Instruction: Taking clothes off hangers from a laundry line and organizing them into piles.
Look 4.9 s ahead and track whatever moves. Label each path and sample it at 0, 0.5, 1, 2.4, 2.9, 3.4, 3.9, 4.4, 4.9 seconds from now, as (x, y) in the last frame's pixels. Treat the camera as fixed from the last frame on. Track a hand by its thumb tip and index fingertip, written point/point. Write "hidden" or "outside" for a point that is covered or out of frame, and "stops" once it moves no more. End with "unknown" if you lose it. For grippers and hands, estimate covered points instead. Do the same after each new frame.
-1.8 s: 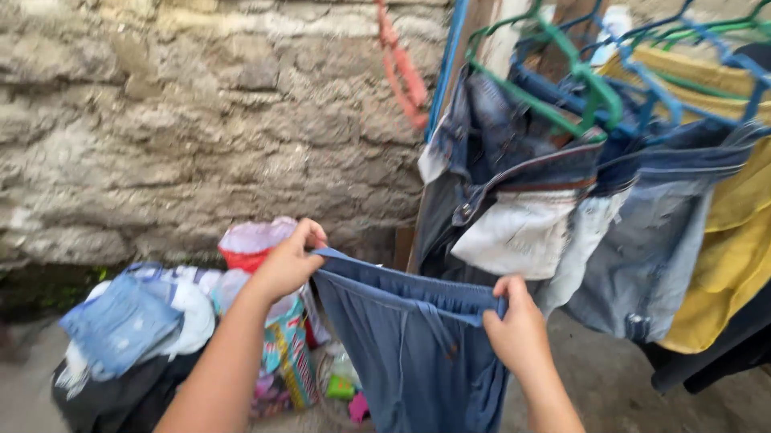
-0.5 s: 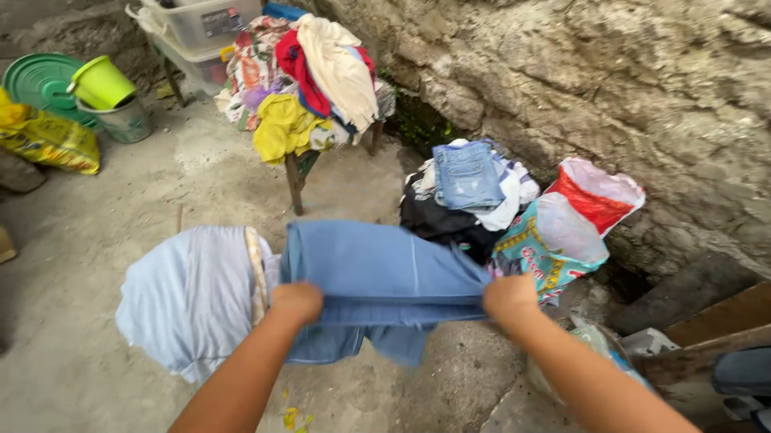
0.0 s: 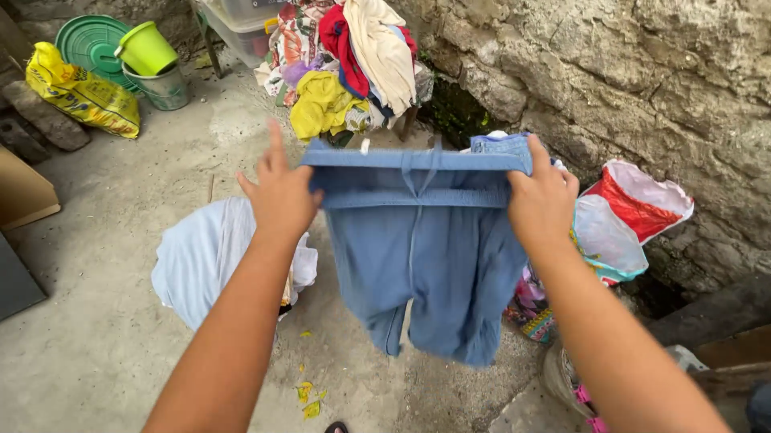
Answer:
blue drawstring shorts: (416, 247) (364, 304) (323, 293) (294, 378) (257, 339) (159, 217) (38, 120) (189, 253) (189, 253)
left hand: (319, 212)/(321, 189) (294, 274)/(289, 259) (224, 247)/(233, 256) (251, 370)/(248, 361) (185, 333)/(185, 321) (21, 126)/outside outside (187, 366)/(182, 366) (198, 307)/(203, 302)
right hand: (505, 203)/(501, 199) (450, 251)/(434, 242) (389, 236)/(398, 250) (317, 360)/(327, 338) (265, 299)/(270, 280) (137, 110)/(146, 89) (42, 88)/(33, 64) (265, 335)/(248, 337) (249, 258)/(250, 256)

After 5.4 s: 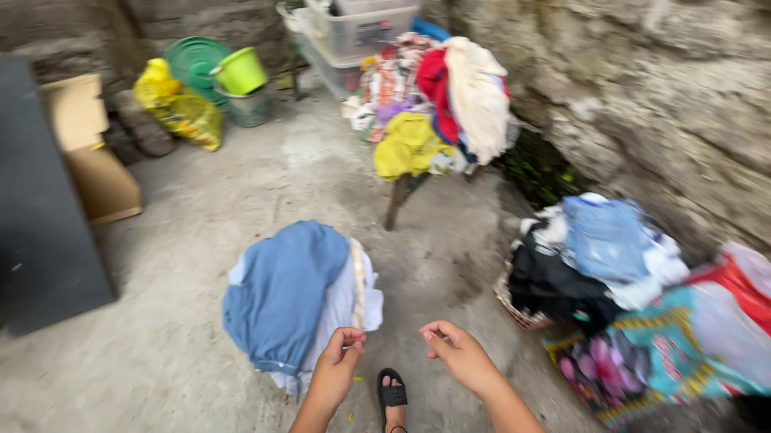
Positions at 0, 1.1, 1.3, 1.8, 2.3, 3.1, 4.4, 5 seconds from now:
left hand: (359, 347)/(362, 339) outside unknown

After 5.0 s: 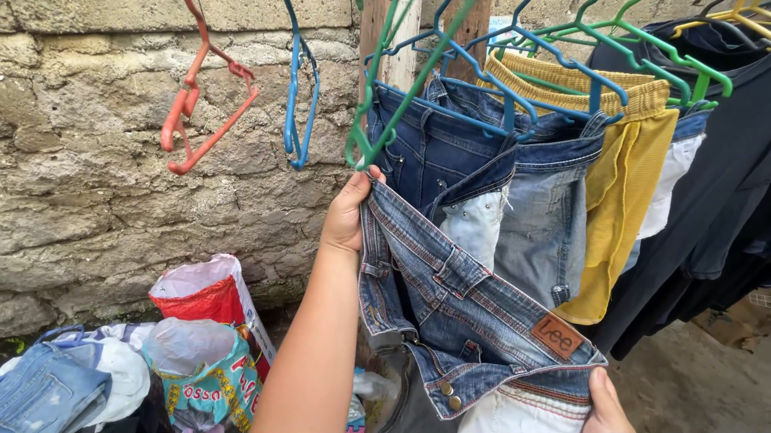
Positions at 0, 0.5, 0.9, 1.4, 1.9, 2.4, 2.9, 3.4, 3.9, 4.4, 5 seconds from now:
inside-out gray Lee jeans: (464, 337) (441, 390) outside outside outside outside outside outside outside outside outside
left hand: (365, 175)/(378, 172) (333, 314)/(326, 290) outside outside outside unknown
right hand: (599, 368)/(575, 350) (546, 359)/(544, 372) (361, 419)/(380, 392) outside outside outside outside outside outside outside outside

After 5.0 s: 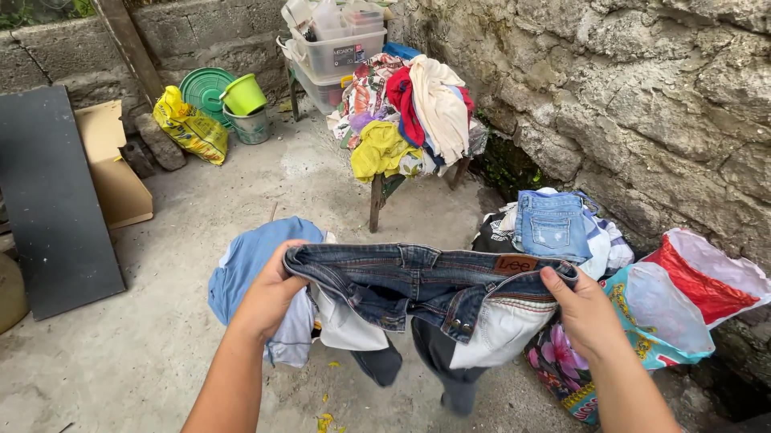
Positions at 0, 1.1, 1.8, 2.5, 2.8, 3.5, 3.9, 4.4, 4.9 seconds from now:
inside-out gray Lee jeans: (428, 307) (385, 420) (415, 426) (425, 367) (439, 358) (419, 389) (475, 314) (525, 324) (469, 326)
left hand: (314, 275)/(312, 247) (394, 342)/(400, 375) (429, 386)/(431, 365) (375, 334)/(365, 319) (438, 412)/(370, 332) (433, 352)/(435, 317) (378, 384)/(372, 360) (369, 372)/(361, 362) (412, 369)/(385, 337)
right hand: (547, 270)/(535, 264) outside (462, 336)/(464, 356) (484, 268)/(482, 283) (518, 251)/(497, 275) (448, 364)/(450, 291) (521, 247)/(510, 226) (530, 271)/(524, 238) (461, 240)/(454, 225)

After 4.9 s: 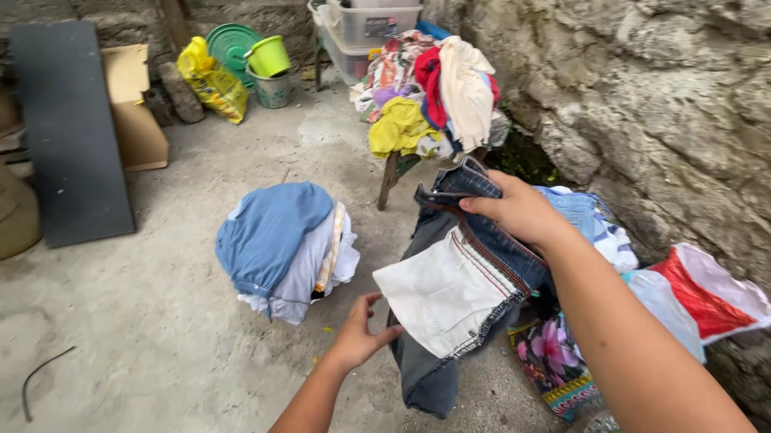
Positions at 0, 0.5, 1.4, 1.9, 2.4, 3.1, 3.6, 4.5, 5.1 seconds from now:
inside-out gray Lee jeans: (458, 289) (375, 214) (219, 113) (253, 196) (266, 154) (254, 67) (259, 135) (240, 179) (240, 179)
left hand: (398, 327)/(377, 296) (324, 285)/(355, 303) (219, 154)/(257, 172) (250, 259)/(258, 268) (247, 159)/(257, 163) (235, 80)/(236, 87) (232, 153)/(236, 160) (272, 265)/(272, 268) (355, 275)/(361, 278)
right hand: (464, 206)/(459, 193) (388, 161)/(377, 144) (237, 150)/(228, 145) (263, 259)/(256, 249) (318, 188)/(310, 197) (283, 80)/(286, 75) (291, 167)/(305, 155) (306, 256)/(302, 260) (440, 332)/(427, 325)

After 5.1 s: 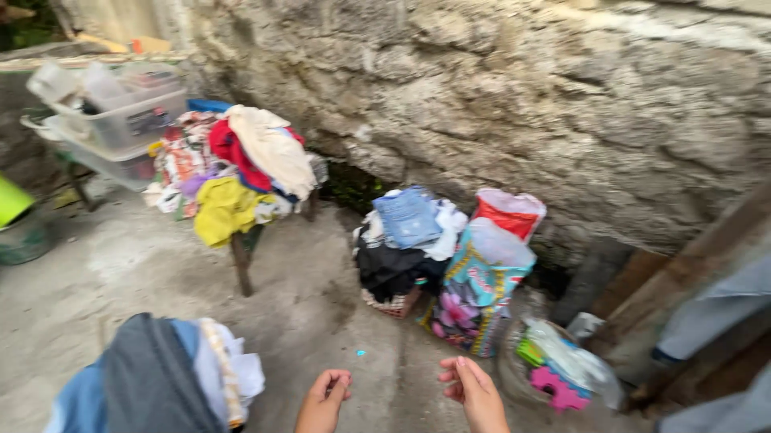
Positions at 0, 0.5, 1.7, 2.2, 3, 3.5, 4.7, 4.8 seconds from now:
inside-out blue jeans with navy waistband: (723, 307) (723, 307) (723, 307) outside outside outside outside outside
left hand: (343, 373)/(348, 371) (572, 382)/(562, 362) outside outside outside outside outside outside
right hand: (460, 358)/(442, 362) (745, 432)/(710, 423) outside outside outside outside outside outside

